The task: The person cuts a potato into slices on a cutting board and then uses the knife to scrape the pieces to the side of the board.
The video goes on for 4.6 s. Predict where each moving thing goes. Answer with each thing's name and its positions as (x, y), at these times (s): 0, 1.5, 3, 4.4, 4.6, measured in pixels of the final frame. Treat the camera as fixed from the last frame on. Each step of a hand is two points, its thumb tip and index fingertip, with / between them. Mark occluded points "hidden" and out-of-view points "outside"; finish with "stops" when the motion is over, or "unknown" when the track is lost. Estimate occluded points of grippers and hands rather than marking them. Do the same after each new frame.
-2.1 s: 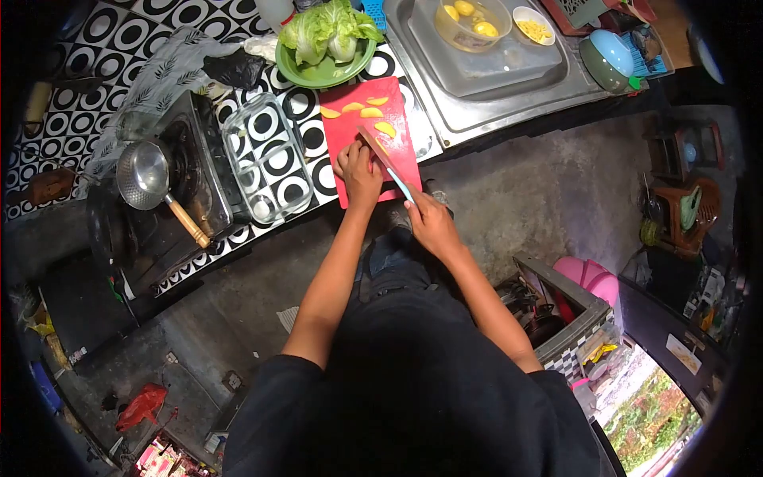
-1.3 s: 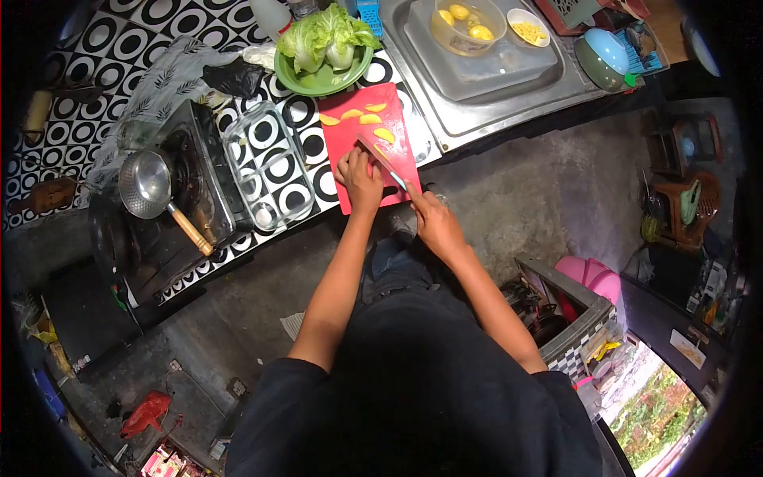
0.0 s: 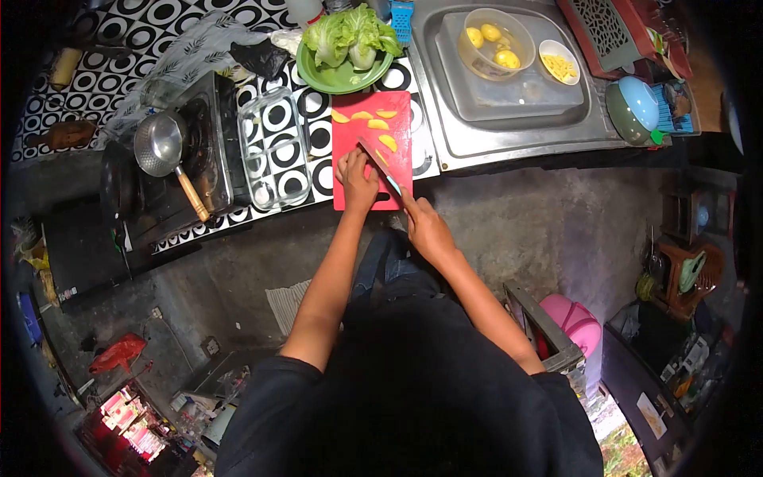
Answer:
right hand: (407, 212)/(404, 186) (409, 209)/(405, 186) (405, 200)/(400, 177) (400, 198)/(396, 175) (407, 204)/(402, 180)

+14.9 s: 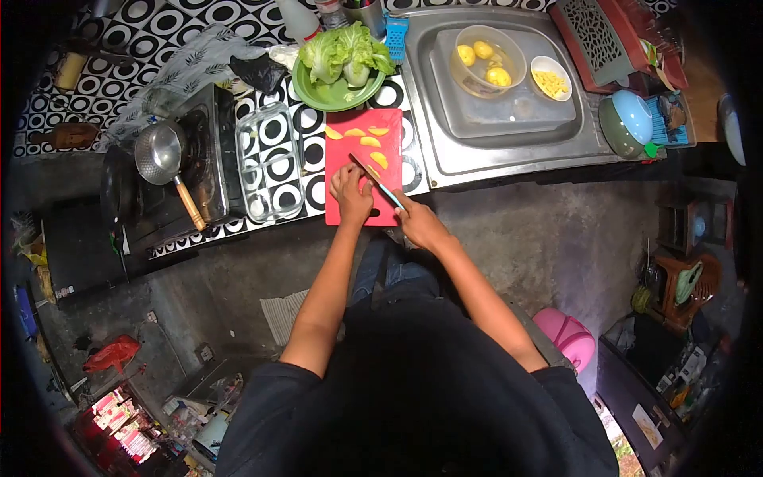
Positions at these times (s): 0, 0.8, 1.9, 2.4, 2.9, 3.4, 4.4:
kitchen knife with light blue handle: (378, 182) (395, 196) (411, 197) (393, 202) (371, 218) (373, 188) (388, 230)
peeled potato chunk: (365, 176) (369, 175) (352, 188) (345, 185) (341, 186) stops
thin yellow potato slice: (373, 172) (377, 169) (377, 167) (365, 170) (365, 170) (366, 153) (366, 154)
left hand: (371, 183)/(364, 172) (373, 182)/(363, 170) (358, 193)/(349, 185) (351, 191)/(341, 180) (344, 193)/(335, 179) (344, 199)/(336, 180) (340, 191)/(338, 175)
right hand: (398, 210)/(396, 190) (414, 223)/(411, 209) (438, 228)/(437, 212) (408, 239)/(412, 225) (388, 253)/(394, 237) (390, 225)/(395, 207) (424, 248)/(415, 233)

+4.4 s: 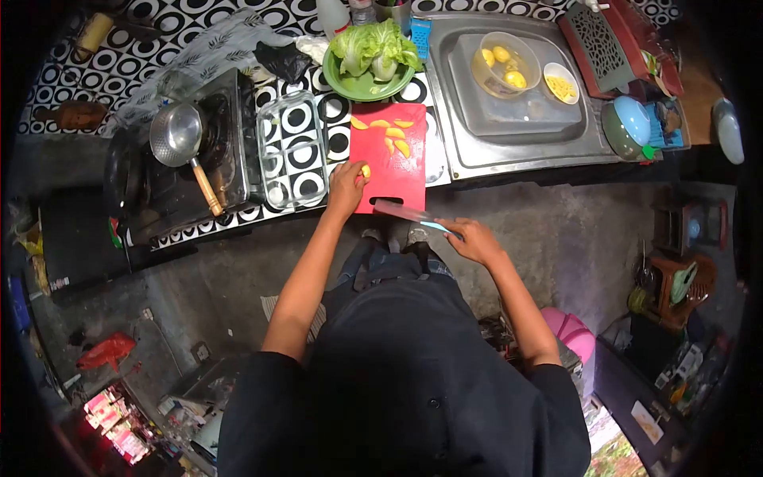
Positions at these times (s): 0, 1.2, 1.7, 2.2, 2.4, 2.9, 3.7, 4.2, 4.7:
kitchen knife with light blue handle: (414, 217) (402, 194) (393, 185) (392, 180) (394, 181) (391, 178) (393, 185) (398, 190) (402, 189)
peeled potato chunk: (365, 172) (367, 173) (369, 170) (369, 169) (373, 171) (380, 176) (387, 180) (392, 179) (395, 182)
left hand: (365, 179)/(364, 163) (370, 179)/(362, 172) (371, 175)/(366, 168) (369, 176)/(363, 163) (376, 179)/(370, 168) (379, 175)/(373, 173) (383, 178)/(384, 170) (391, 180)/(392, 172) (393, 179)/(394, 171)
right hand: (448, 235)/(439, 220) (423, 223)/(425, 210) (410, 219)/(411, 208) (402, 215)/(403, 205) (403, 216)/(403, 205) (394, 213)/(397, 197) (395, 218)/(399, 201) (398, 222)/(404, 205) (405, 225)/(409, 207)

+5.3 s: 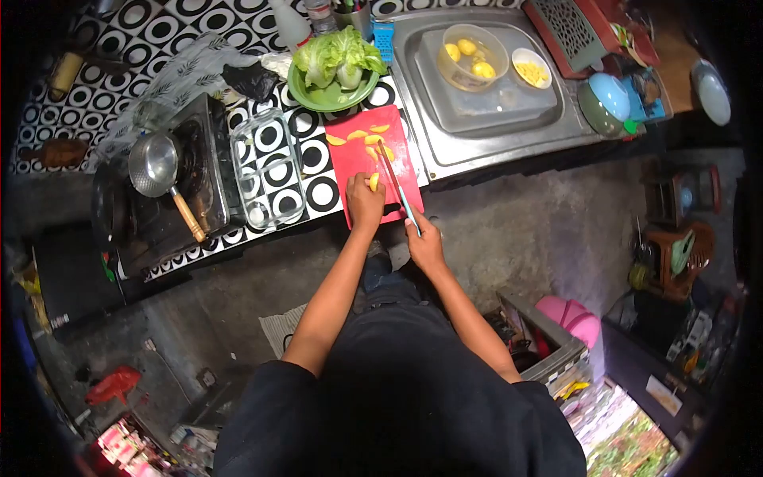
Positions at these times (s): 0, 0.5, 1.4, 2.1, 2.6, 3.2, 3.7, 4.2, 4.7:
kitchen knife with light blue handle: (398, 188) (379, 175) (378, 181) (383, 183) (385, 177) stops
peeled potato chunk: (373, 181) (359, 167) (365, 174) (372, 171) stops
left hand: (377, 183)/(367, 174) (366, 170)/(359, 162) (361, 168)/(359, 163) (366, 170)/(364, 161) stops
right hand: (407, 219)/(408, 200) (397, 208)/(394, 190) (393, 215)/(391, 200) (397, 214)/(395, 196) (400, 212)/(399, 196) (399, 210)/(402, 208) stops

